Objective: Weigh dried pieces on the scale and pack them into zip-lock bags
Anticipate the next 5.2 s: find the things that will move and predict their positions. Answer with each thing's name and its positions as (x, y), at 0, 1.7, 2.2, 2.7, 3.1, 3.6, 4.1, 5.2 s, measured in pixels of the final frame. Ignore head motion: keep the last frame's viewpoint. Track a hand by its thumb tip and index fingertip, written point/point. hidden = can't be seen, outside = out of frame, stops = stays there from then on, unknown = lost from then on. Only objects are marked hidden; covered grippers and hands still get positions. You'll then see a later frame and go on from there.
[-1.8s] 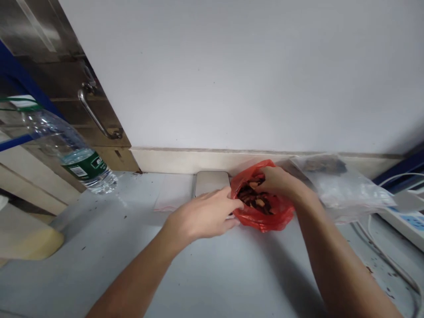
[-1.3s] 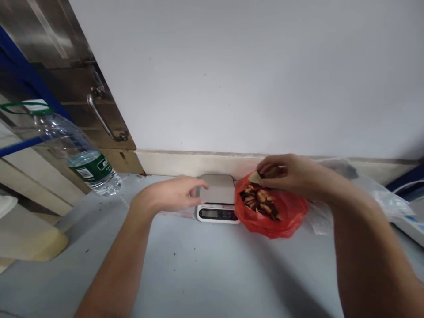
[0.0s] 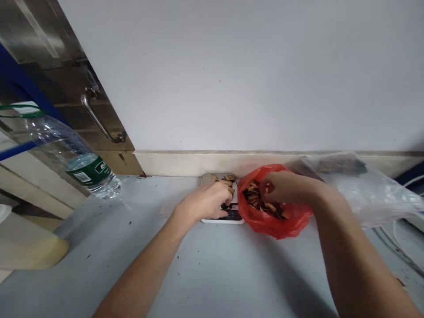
clear zip-lock bag: (176, 196) (176, 196) (176, 196) (176, 196) (176, 196) (179, 193) (184, 182) (180, 189)
left hand: (222, 211)/(223, 212) (200, 224)/(209, 171) unknown
right hand: (270, 196)/(271, 203) (238, 172)/(228, 171) (233, 176)/(227, 174) (240, 169)/(236, 168) (250, 178)/(243, 177) (213, 179)/(203, 180) (198, 173)/(203, 187) (247, 190)/(240, 190)

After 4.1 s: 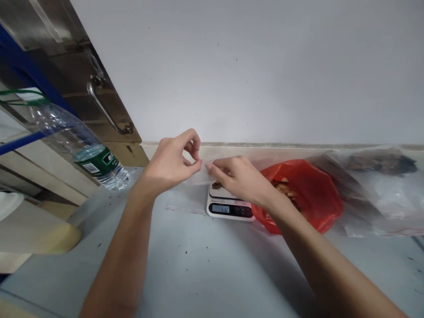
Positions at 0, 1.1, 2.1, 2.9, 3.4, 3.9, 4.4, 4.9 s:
clear zip-lock bag: (193, 175) (187, 182) (188, 184) (188, 188) (189, 189) (195, 191) (190, 187) (186, 189)
handful of dried brown slices: (219, 185) (219, 185) (219, 185) (219, 185) (219, 185) (233, 178) (214, 177) (220, 177)
left hand: (202, 160)/(197, 154) (201, 191)/(200, 161) (202, 195)/(201, 167) (199, 199)/(198, 169) (199, 200)/(201, 171) (211, 206)/(212, 175) (222, 192)/(212, 169) (206, 192)/(202, 165)
right hand: (208, 166)/(213, 182) (260, 186)/(252, 185) (230, 189)/(224, 189) (255, 168)/(245, 169) (235, 185)/(230, 172) (239, 185)/(229, 180) (211, 172)/(206, 177) (214, 188)/(212, 180)

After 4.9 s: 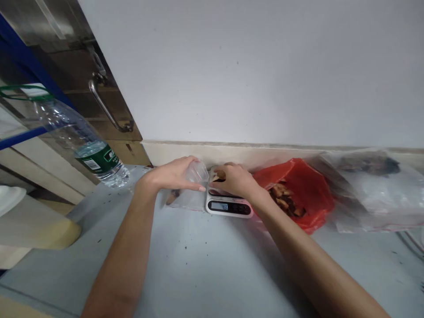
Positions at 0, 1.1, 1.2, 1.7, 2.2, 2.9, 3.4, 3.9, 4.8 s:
clear zip-lock bag: (188, 185) (194, 185) (193, 185) (186, 184) (202, 182) (239, 176) (248, 186) (245, 189) (236, 178)
handful of dried brown slices: (219, 175) (193, 195) (191, 195) (174, 197) (195, 197) (260, 199) (274, 210) (273, 207) (247, 191)
left hand: (206, 190)/(202, 164) (221, 188)/(213, 170) (220, 186)/(212, 167) (204, 188)/(199, 167) unknown
right hand: (213, 186)/(212, 179) (212, 171)/(210, 167) (205, 165)/(207, 162) (220, 185)/(213, 186) (218, 165)/(211, 155) (247, 159)/(256, 158) (242, 162)/(244, 167) (243, 161)/(245, 170) (263, 172)/(257, 174)

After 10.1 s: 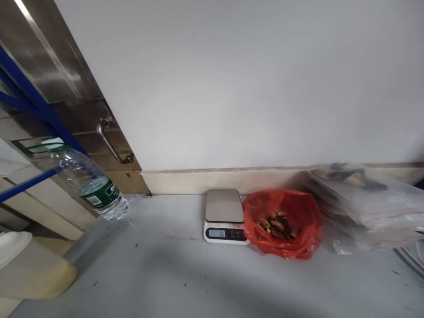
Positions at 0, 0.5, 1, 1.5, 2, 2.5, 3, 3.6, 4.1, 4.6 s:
handful of dried brown slices: hidden hidden hidden hidden hidden (273, 210) (242, 188) (225, 203) stops

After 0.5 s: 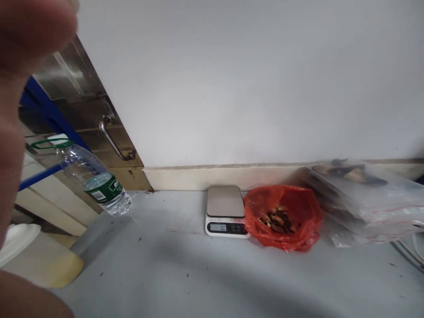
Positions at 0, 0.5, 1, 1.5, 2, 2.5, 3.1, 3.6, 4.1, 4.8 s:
clear zip-lock bag: (188, 215) (188, 215) (188, 215) (188, 215) (188, 215) (188, 215) (188, 215) (188, 215) (188, 215) (179, 222)
handful of dried brown slices: hidden hidden hidden hidden (273, 204) (243, 182) (226, 197) stops

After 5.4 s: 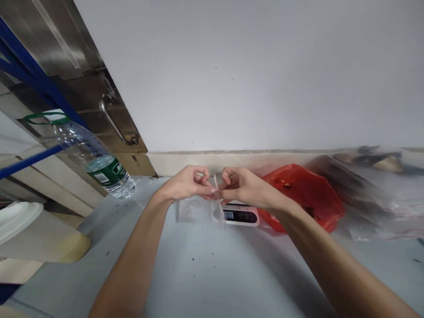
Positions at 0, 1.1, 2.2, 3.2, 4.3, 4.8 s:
clear zip-lock bag: (200, 207) (206, 184) (217, 188) (210, 181) (207, 185) (211, 181)
handful of dried brown slices: (236, 187) (236, 187) (235, 185) (227, 180) (231, 187) (216, 179)
left hand: (219, 193)/(202, 184) (226, 202)/(217, 166) (233, 209)/(222, 172) (236, 194)/(226, 163) (222, 204)/(216, 167) (233, 196)/(221, 164)
right hand: (217, 198)/(231, 182) (219, 180)/(223, 175) (244, 187)/(229, 177) (219, 165)/(226, 159) (232, 194)/(223, 191) (223, 177)/(213, 161)

